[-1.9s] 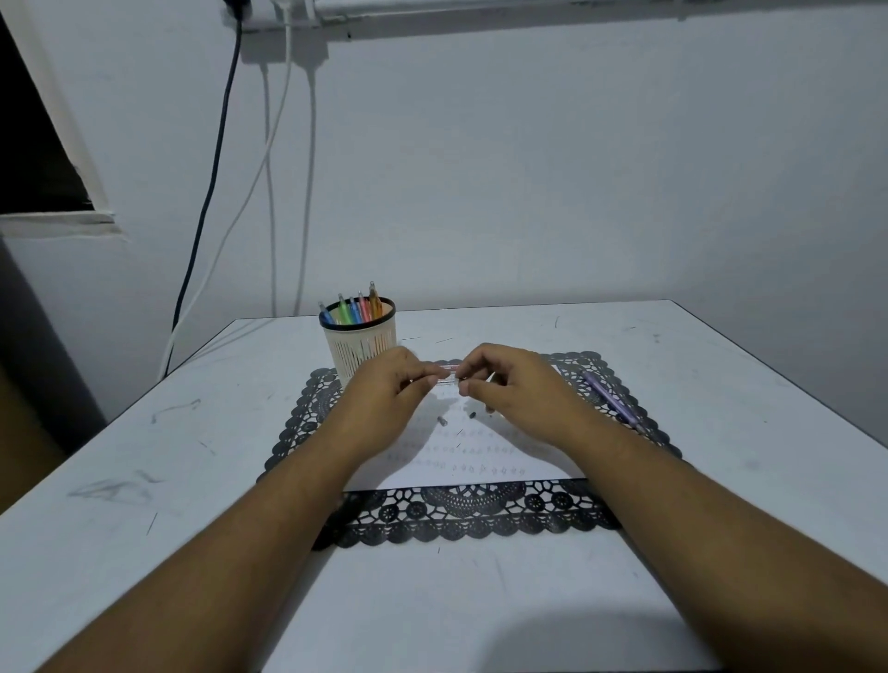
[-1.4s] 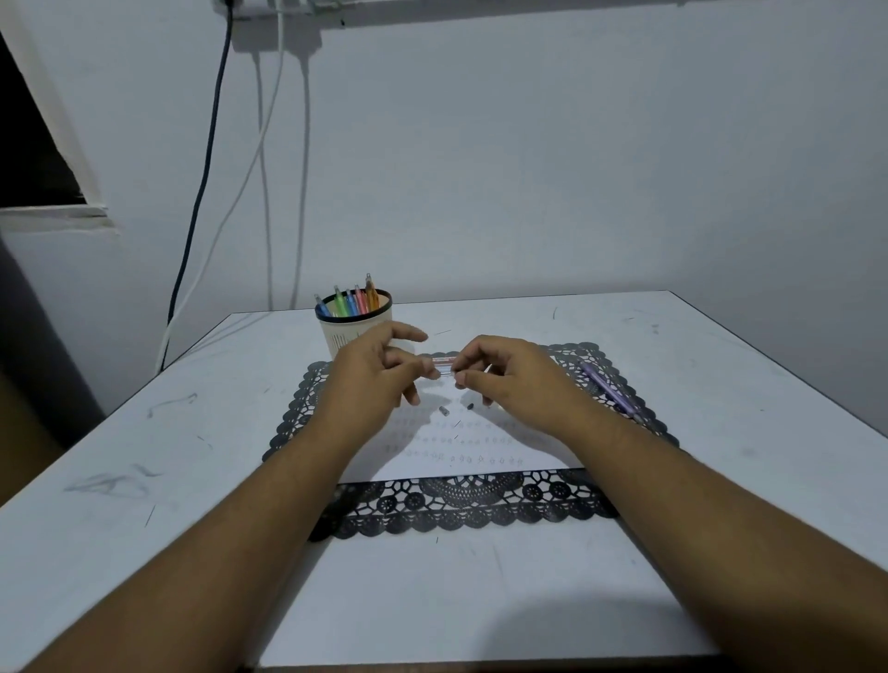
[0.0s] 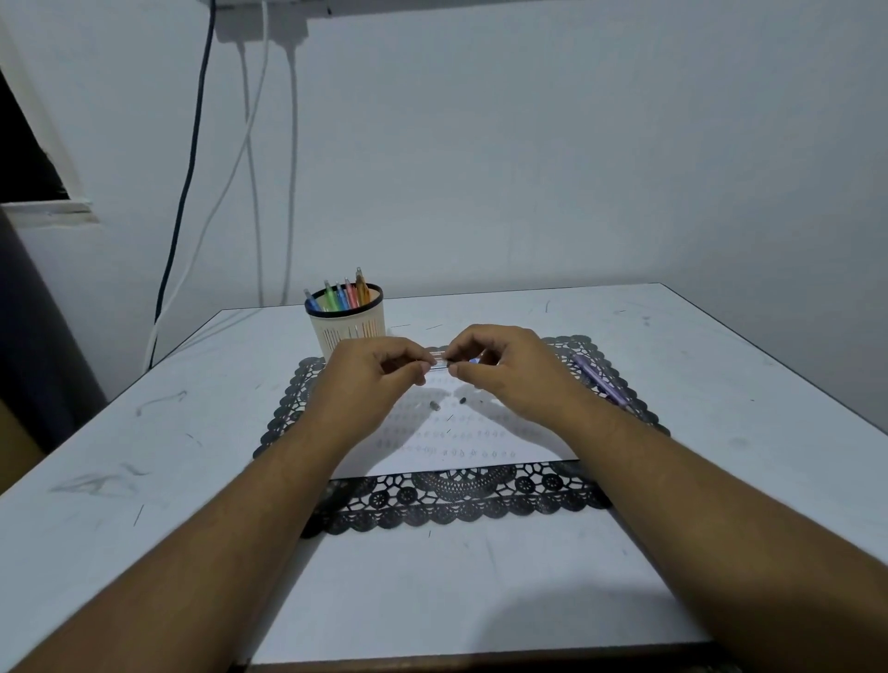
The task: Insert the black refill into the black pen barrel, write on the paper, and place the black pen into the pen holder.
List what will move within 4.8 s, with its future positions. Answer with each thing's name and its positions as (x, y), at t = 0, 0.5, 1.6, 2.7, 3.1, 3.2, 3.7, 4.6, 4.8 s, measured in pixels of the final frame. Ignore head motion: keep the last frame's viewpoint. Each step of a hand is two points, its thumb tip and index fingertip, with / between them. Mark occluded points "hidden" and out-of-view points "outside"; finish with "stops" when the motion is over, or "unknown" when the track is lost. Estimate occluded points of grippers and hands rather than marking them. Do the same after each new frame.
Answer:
black mechanical pen: hidden hidden hidden hidden hidden hidden (495, 355) (506, 339) (505, 342)
left hand: (424, 365)/(434, 362) (430, 370)/(438, 368) (430, 356)/(433, 356) (427, 356)/(435, 347) (435, 360)/(437, 345) (436, 354)/(432, 332) (433, 371)/(443, 358) (472, 389)/(459, 404) (457, 380)/(470, 379)
right hand: (451, 365)/(446, 360) (447, 375)/(444, 370) (446, 370)/(443, 366) (448, 369)/(444, 365) (444, 371)/(441, 366) (444, 364)/(442, 362) (475, 310)/(466, 307) (505, 287)/(497, 260) (503, 289)/(493, 273)

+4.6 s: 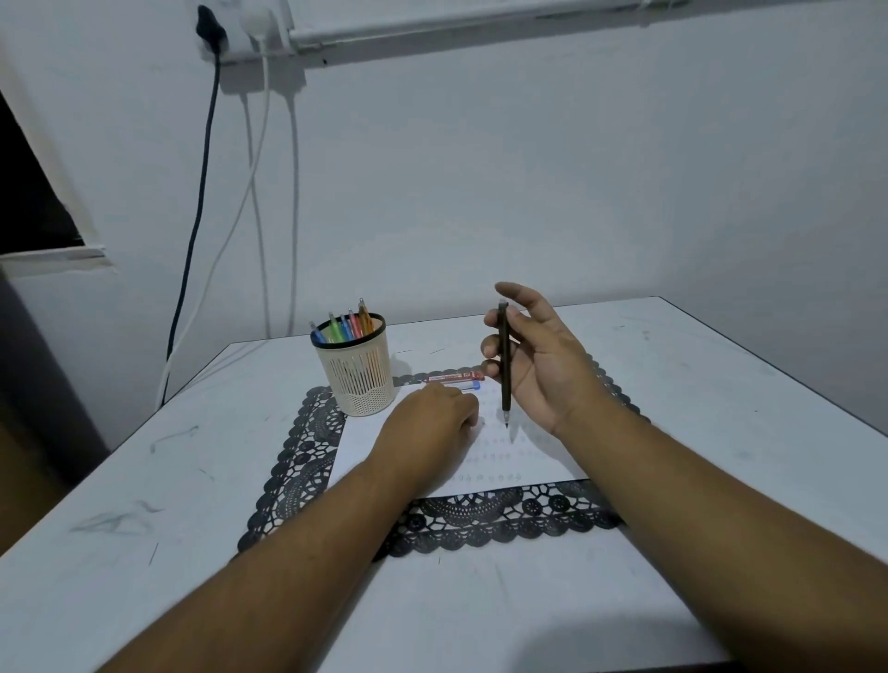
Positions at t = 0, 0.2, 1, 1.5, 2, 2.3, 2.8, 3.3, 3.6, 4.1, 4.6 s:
black mechanical pen: (505, 362) (504, 366) (483, 385) (470, 398) (473, 401) (474, 403) (522, 381) (523, 385) (526, 384) hidden hidden
small gray pen cap: (439, 431) (439, 431) (439, 431) (439, 431) (439, 431) (439, 431) (439, 429) (442, 405) (444, 388) (449, 380) hidden
left hand: (475, 412)/(463, 427) (460, 405)/(473, 403) (441, 377)/(440, 373) (435, 379)/(436, 378) (435, 381)/(437, 381) (438, 383)/(438, 382) (439, 424)/(450, 412) (433, 420)/(437, 430) (442, 392)/(446, 394) (445, 384)/(454, 378) (452, 385)/(458, 381)
right hand: (501, 312)/(492, 287) (499, 314)/(489, 299) (448, 386)/(445, 387) (448, 385)/(445, 387) (448, 373)/(447, 391) (447, 376)/(445, 386) (511, 339)/(525, 356) (502, 346)/(519, 362) (505, 345)/(523, 361) (461, 371)/(468, 405) (462, 370)/(462, 412)

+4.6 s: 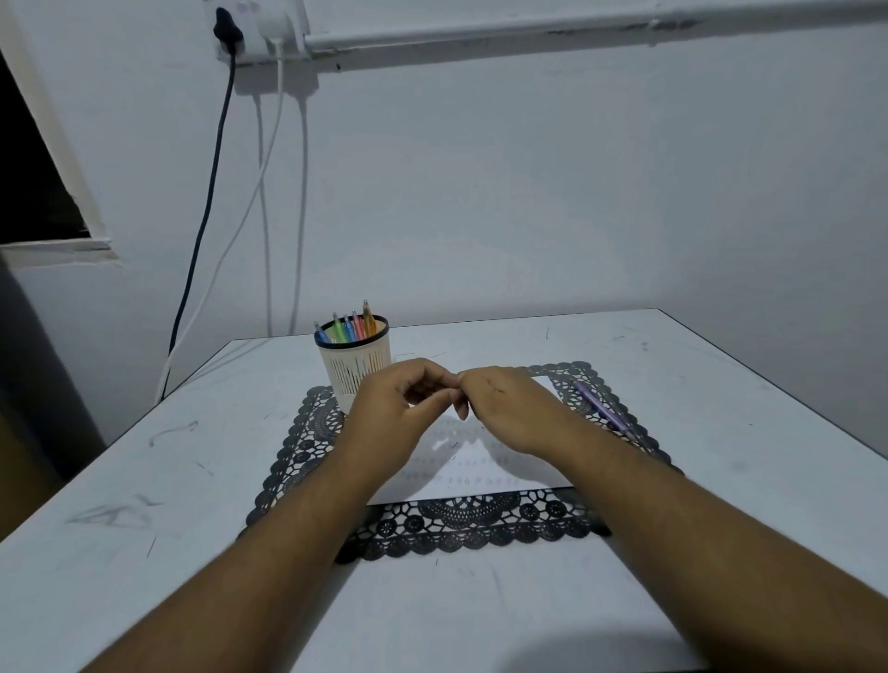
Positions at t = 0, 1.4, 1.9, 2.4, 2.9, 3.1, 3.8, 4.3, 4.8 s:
black mechanical pen: hidden (535, 354) (529, 355) (511, 346) (507, 350) (506, 351) (513, 349) (517, 337) (590, 382)
small gray pen cap: hidden (574, 300) (563, 303) (547, 299) (545, 305) (544, 308) (557, 307) (569, 314) (641, 359)
left hand: (455, 389)/(461, 384) (479, 415)/(484, 407) (485, 416)/(489, 422) (468, 402)/(468, 411) (466, 403)/(466, 410) (467, 403)/(464, 408) (458, 397)/(462, 400) (427, 380)/(427, 389) (411, 420)/(399, 443)
right hand: (465, 375)/(463, 415) (559, 301)/(554, 330) (554, 304)/(551, 334) (543, 296)/(530, 330) (539, 303)/(534, 339) (539, 306)/(537, 338) (553, 299)/(539, 335) (487, 331)/(479, 347) (542, 415)/(537, 407)

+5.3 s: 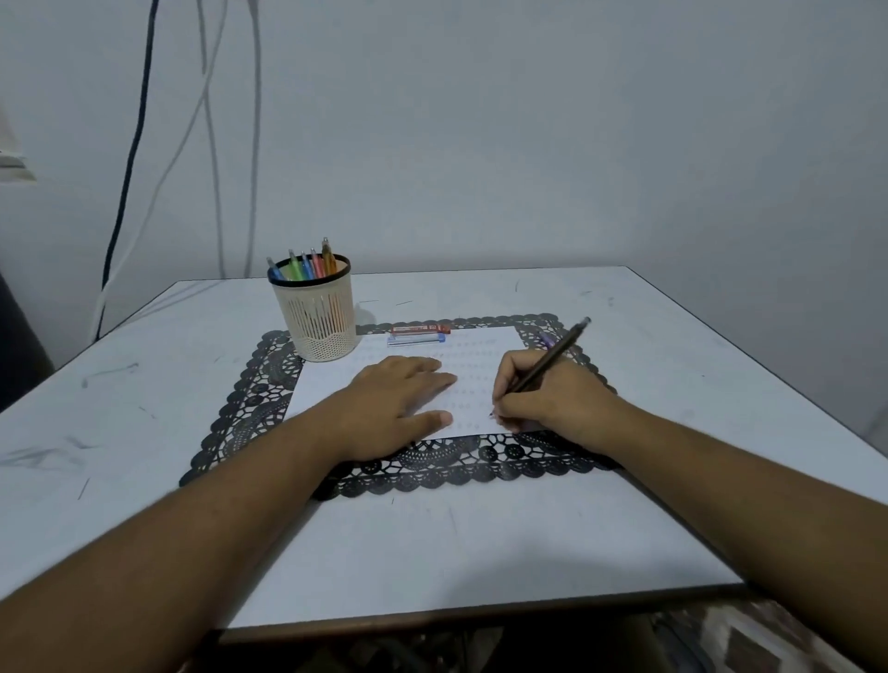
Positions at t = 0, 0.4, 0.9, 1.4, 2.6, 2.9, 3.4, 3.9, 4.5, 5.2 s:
black mechanical pen: (541, 365) (538, 368) (540, 368) (543, 368) (553, 369) (552, 368) (551, 370) (558, 366) (558, 368) (473, 259)
small gray pen cap: (586, 321) (579, 321) (577, 322) (583, 322) (590, 321) (590, 319) (587, 321) (591, 317) (595, 319) (522, 220)
left hand: (446, 411)/(453, 369) (447, 411)/(454, 371) (448, 412)/(455, 371) (449, 411)/(455, 372) (448, 412)/(454, 372) (448, 412)/(454, 372) (447, 411)/(454, 372) (448, 412)/(454, 372) (450, 412)/(457, 372) (305, 295)/(279, 246)
right hand: (496, 410)/(501, 402) (501, 412)/(502, 406) (500, 417)/(504, 410) (502, 414)/(508, 408) (509, 411)/(519, 409) (511, 410)/(524, 409) (508, 413)/(523, 412) (516, 411)/(532, 409) (516, 410)/(528, 409) (455, 270)/(470, 252)

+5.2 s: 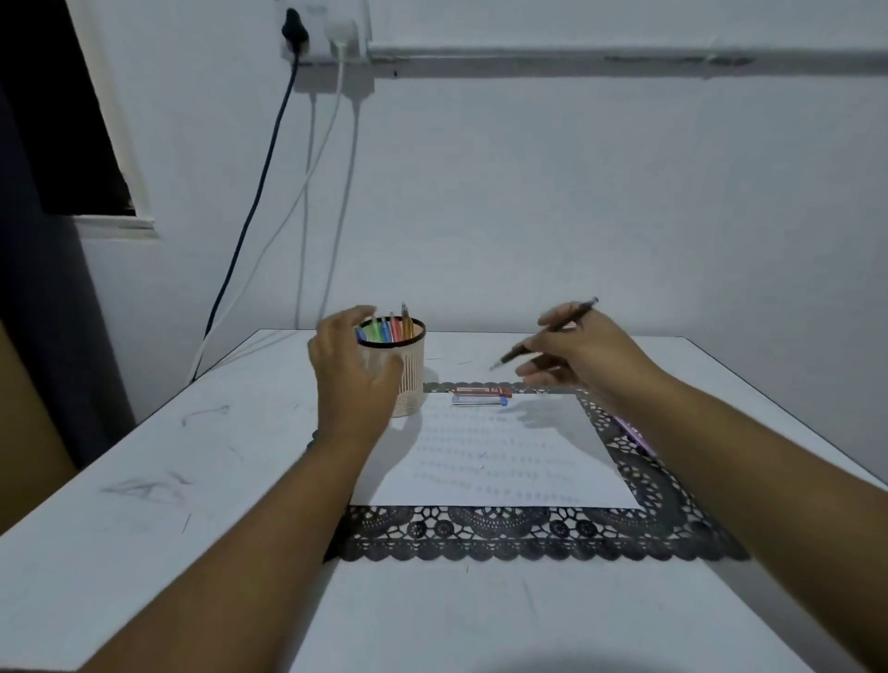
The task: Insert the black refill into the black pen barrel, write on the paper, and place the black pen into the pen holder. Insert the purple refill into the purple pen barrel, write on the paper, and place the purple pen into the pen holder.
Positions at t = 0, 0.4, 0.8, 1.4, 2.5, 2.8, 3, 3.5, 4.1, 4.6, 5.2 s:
black mechanical pen: (545, 333) (440, 263) (394, 303) (360, 331) stops
purple mechanical pen: (634, 434) hidden hidden hidden (640, 446) (599, 409) (535, 396) (466, 402) (473, 392) (455, 385) (460, 397)
small gray pen cap: (594, 300) (463, 217) hidden hidden hidden hidden hidden hidden hidden hidden hidden
small translucent pen cap: hidden hidden hidden hidden hidden hidden hidden hidden hidden (495, 358) (504, 388)
left hand: (388, 357)/(371, 313) (416, 385)/(343, 327) (405, 382)/(352, 333) (404, 381)/(349, 329) (458, 426)/(437, 445) (451, 418)/(438, 438) (455, 393)/(451, 400) (463, 406)/(466, 395) (452, 395)/(455, 387) (457, 385)/(461, 391) (457, 395)/(459, 400)
right hand: (527, 342)/(541, 325) (431, 264)/(440, 257) (392, 303)/(387, 253) (402, 296)/(393, 293) (599, 423)/(635, 427) (586, 373)/(601, 409) (541, 376)/(537, 393) (487, 397)/(483, 395) (521, 387)/(517, 391) (512, 364)/(499, 356) (508, 387)/(507, 387)

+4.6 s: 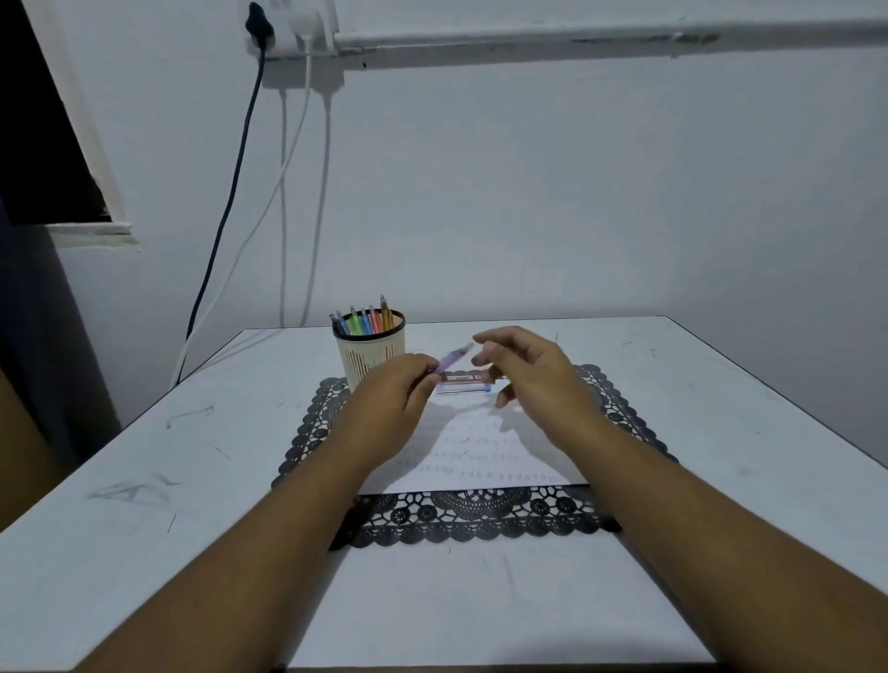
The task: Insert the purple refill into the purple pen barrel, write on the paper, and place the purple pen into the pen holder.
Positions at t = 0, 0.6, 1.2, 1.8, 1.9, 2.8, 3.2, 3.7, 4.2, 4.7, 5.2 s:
purple mechanical pen: (433, 372) (438, 384) (436, 393) (436, 407) (436, 408) (448, 424) (447, 432) stops
clear refill case with blue cap: (463, 389) (463, 389) (463, 389) (463, 389) (463, 389) (463, 389) (462, 389) (467, 378) (445, 388) (445, 375) (446, 370)
small translucent pen cap: (472, 344) (482, 373) (477, 387) (485, 438) stops
left hand: (436, 373)/(441, 379) (437, 383)/(440, 387) (437, 392)/(434, 405) (443, 404)/(443, 415) (443, 404)/(442, 416) (436, 416)/(456, 411) (445, 423)/(452, 417) (446, 417)/(451, 400) (447, 391)/(449, 376) (441, 384)/(443, 370) (435, 376)/(437, 365)
right hand: (490, 350)/(477, 342) (487, 372)/(486, 372) (482, 387)/(476, 392) (484, 403)/(480, 407) (486, 400)/(481, 405) (514, 390)/(513, 396) (474, 391)/(475, 388) (488, 386)/(493, 385) (465, 382)/(462, 385) (464, 373)/(459, 372) (466, 377)/(466, 379)

